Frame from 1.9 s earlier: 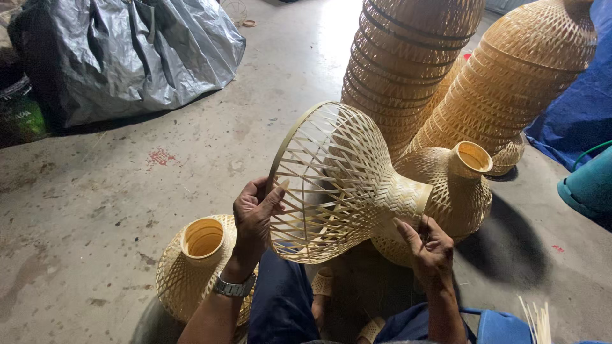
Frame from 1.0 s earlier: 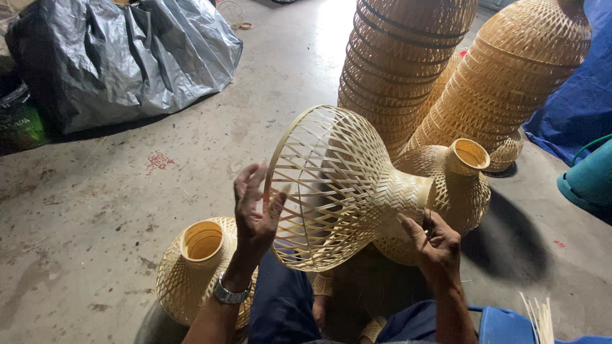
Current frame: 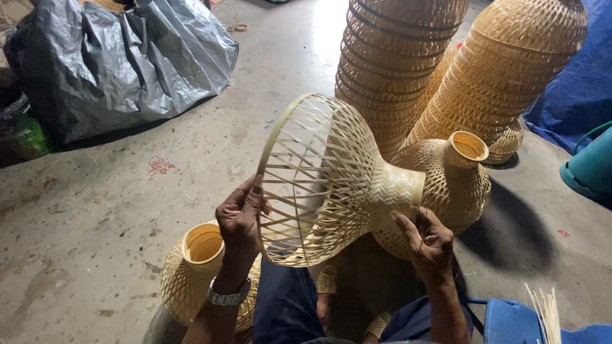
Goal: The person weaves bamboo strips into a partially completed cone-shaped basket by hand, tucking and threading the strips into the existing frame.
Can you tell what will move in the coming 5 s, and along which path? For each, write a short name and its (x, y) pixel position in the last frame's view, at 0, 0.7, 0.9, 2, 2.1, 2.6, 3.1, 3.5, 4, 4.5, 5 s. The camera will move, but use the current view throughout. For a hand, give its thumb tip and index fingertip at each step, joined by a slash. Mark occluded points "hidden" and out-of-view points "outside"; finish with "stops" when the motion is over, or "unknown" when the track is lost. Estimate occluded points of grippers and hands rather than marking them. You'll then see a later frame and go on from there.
cone-shaped woven bamboo basket: (333, 182) (299, 157) (294, 155) (303, 154) (304, 150) (300, 143) (305, 146) (301, 151) (310, 161) (303, 161) (294, 159)
wooden-handled knife: hidden (375, 257) (369, 252) hidden hidden (361, 256) (352, 260) (358, 264) (336, 227) (331, 228) (326, 229)
left hand: (258, 189)/(261, 177) (241, 184)/(240, 170) (249, 185)/(245, 173) (258, 189)/(257, 181) (262, 189)/(262, 184) (276, 201)/(271, 194) (268, 197)/(263, 188) (254, 189)/(252, 178) (255, 188)/(258, 180) (259, 190)/(260, 183) (263, 194)/(263, 188)
right hand: (398, 219)/(399, 210) (336, 227)/(343, 196) (325, 222)/(338, 187) (337, 207)/(340, 202) (332, 205)/(340, 204) (330, 192)/(323, 207) (324, 194)/(319, 208) (336, 206)/(327, 217) (323, 221)/(334, 185) (320, 229)/(320, 198) (324, 232)/(336, 196)

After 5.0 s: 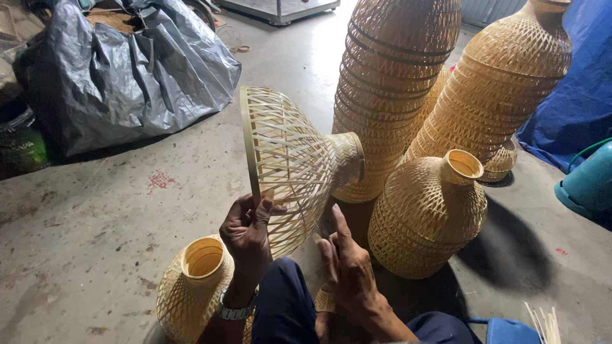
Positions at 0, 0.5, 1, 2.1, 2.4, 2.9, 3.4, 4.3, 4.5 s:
cone-shaped woven bamboo basket: (297, 168) (303, 167) (302, 166) (298, 164) (296, 166) (295, 168) (300, 169) (324, 183) (321, 183)
short thin bamboo strip: hidden hidden hidden hidden hidden (313, 212) (290, 235) (415, 238) (423, 265)
left hand: (267, 202)/(267, 196) (276, 208)/(276, 200) (278, 210)/(277, 203) (281, 215)/(282, 208) (281, 216)/(282, 211) (285, 213)/(283, 205) (284, 208)/(284, 202) (265, 213)/(270, 204) (254, 213)/(258, 204)
right hand: (325, 240)/(338, 205) (310, 232)/(324, 196) (311, 234)/(325, 199) (315, 230)/(326, 198) (313, 232)/(317, 203) (309, 237)/(313, 212) (296, 266)/(291, 238) (427, 275)/(432, 254) (417, 280)/(419, 279)

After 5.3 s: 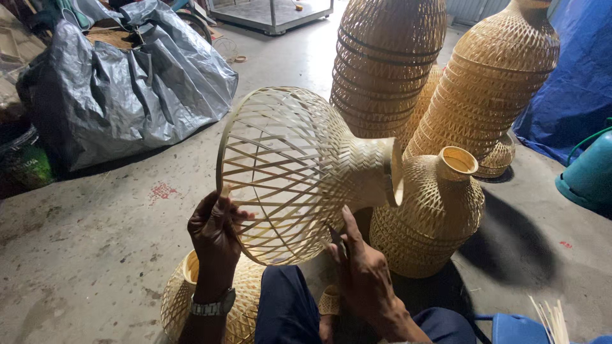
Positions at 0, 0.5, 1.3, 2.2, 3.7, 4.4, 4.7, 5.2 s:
cone-shaped woven bamboo basket: (301, 174) (295, 175) (295, 178) (306, 184) (288, 172) (285, 177) (285, 178) (281, 181)
wooden-handled knife: (342, 252) (333, 237) (329, 232) hidden hidden hidden hidden hidden
left hand: (219, 201)/(225, 192) (221, 205)/(226, 194) (223, 207)/(226, 197) (226, 195)/(232, 187) (205, 179)/(212, 174) (212, 187)/(219, 181) (214, 189)/(222, 184) (217, 191)/(224, 185)
right hand: (333, 246)/(351, 208) (321, 231)/(339, 193) (321, 229)/(333, 193) (340, 232)/(341, 203) (314, 221)/(314, 193) (319, 218)/(326, 185) (321, 215)/(323, 187) (319, 214)/(319, 187)

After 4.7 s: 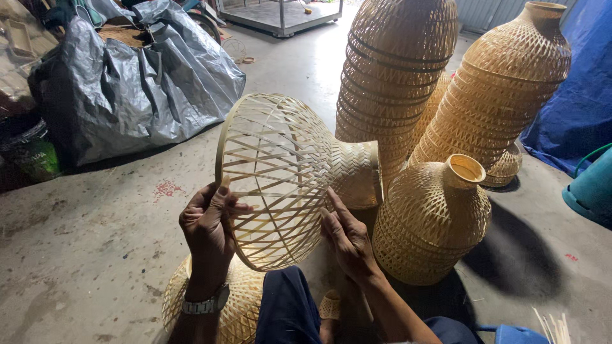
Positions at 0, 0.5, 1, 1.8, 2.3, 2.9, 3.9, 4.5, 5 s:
cone-shaped woven bamboo basket: (292, 180) (288, 182) (289, 194) (336, 213) (353, 209) (362, 202) (365, 210) stops
wooden-handled knife: hidden hidden hidden hidden (426, 290) (427, 286) (429, 303) (426, 313) (426, 311)
left hand: (221, 188)/(229, 183) (224, 190)/(230, 185) (234, 194)/(239, 188) (275, 220)/(276, 209) (289, 225)/(289, 213) (296, 222)/(295, 209) (300, 210)/(306, 202) (302, 205)/(304, 198) (301, 213)/(305, 202)
right hand: (327, 218)/(330, 190) (324, 217)/(326, 190) (389, 198)/(393, 193) (396, 230)/(398, 222) (415, 238)/(420, 230) (423, 241)/(429, 233) (427, 252)/(434, 245) (420, 259)/(426, 250) (425, 257)/(431, 249)

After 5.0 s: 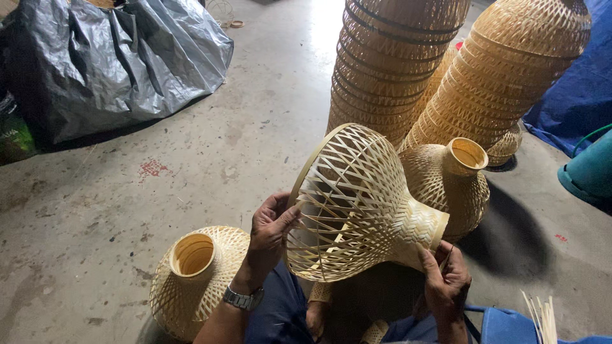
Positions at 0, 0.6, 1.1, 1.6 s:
right hand: (422, 250)/(429, 241) (423, 253)/(429, 245) (425, 262)/(437, 257) (422, 265)/(433, 257)

